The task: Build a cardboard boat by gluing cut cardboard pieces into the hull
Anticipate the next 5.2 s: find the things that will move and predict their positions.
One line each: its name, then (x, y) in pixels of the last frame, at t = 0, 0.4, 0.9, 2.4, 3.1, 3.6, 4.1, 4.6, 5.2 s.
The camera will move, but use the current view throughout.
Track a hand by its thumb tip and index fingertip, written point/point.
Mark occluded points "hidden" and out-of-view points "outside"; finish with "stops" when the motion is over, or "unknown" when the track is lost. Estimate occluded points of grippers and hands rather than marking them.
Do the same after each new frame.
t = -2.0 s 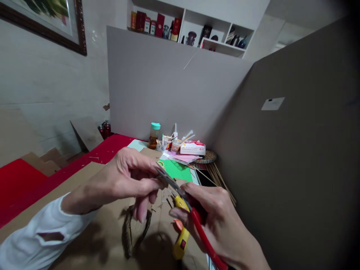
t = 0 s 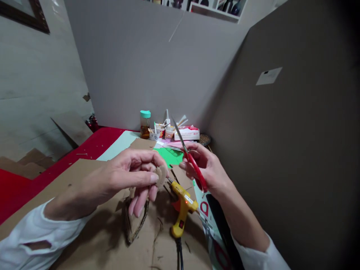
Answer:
large red-handled scissors: (189, 157) (181, 162) (193, 160) (172, 185) (178, 186) (181, 191) stops
small cardboard piece: (161, 175) (165, 181) (172, 172) (160, 154) (156, 158) stops
left hand: (165, 175)/(169, 179) (171, 176)/(176, 161) (169, 161)/(168, 170) (167, 155)/(165, 168) (160, 159)/(156, 168) (153, 159)/(148, 169) (152, 156)/(149, 164) (155, 154)/(153, 161) (157, 157)/(153, 162)
right hand: (177, 164)/(179, 153) (164, 181)/(176, 154) (171, 173)/(186, 150) (158, 186)/(156, 178) (152, 191)/(163, 187) (157, 194)/(174, 198) (154, 201)/(174, 196) (150, 204)/(172, 194) (152, 201)/(172, 195)

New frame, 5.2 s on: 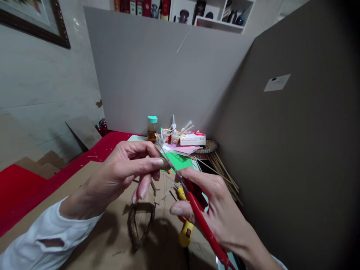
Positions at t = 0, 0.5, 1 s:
large red-handled scissors: (190, 197) (193, 200) (203, 162)
small cardboard piece: (165, 164) (165, 171) (160, 159)
left hand: (168, 161)/(164, 166) (166, 168)/(164, 173) (161, 157)/(159, 163)
right hand: (163, 204)/(181, 200) (173, 197)/(189, 209) (198, 166)/(198, 161)

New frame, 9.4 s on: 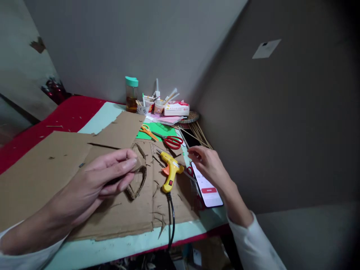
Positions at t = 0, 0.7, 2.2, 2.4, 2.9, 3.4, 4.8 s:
large red-handled scissors: (169, 140) (166, 140) (152, 177) (151, 178) (152, 178) (153, 181) (173, 159)
small cardboard piece: (137, 163) (134, 154) (139, 158) (139, 158) (140, 158) (140, 159) (146, 170)
left hand: (142, 161)/(135, 172) (136, 151)/(134, 156) (144, 148)/(137, 161) (144, 149)/(137, 161) (145, 149)/(137, 160) (143, 153)/(137, 160) (150, 171)/(148, 178)
right hand: (189, 154)/(186, 153) (168, 143)/(170, 138) (138, 184)/(145, 181) (135, 188)/(143, 181) (138, 185)/(144, 183) (147, 184)/(150, 189) (145, 175)/(159, 158)

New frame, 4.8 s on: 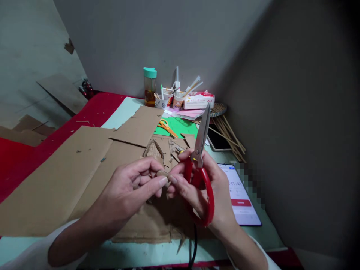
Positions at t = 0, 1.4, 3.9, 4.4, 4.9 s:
large red-handled scissors: (199, 167) (178, 193) (183, 141) (177, 140) (182, 143)
small cardboard piece: (163, 176) (155, 166) hidden hidden hidden
left hand: (168, 177)/(166, 186) (163, 161)/(155, 169) unknown
right hand: (162, 184)/(179, 162) (162, 208)/(164, 191) (190, 150)/(190, 144) (184, 144)/(183, 142) (224, 167)/(227, 154)

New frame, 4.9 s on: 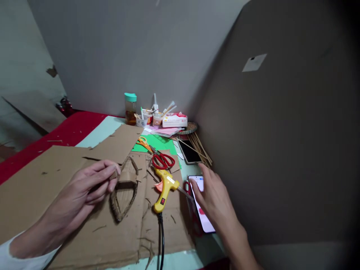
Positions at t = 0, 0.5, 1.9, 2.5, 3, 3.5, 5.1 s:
small cardboard piece: hidden (107, 162) (96, 101) (104, 104) (106, 107) (106, 105) (119, 113)
right hand: (192, 178)/(195, 166) (199, 192)/(203, 175) (144, 119)/(146, 115) (137, 121)/(139, 117) (138, 121)/(140, 118) unknown

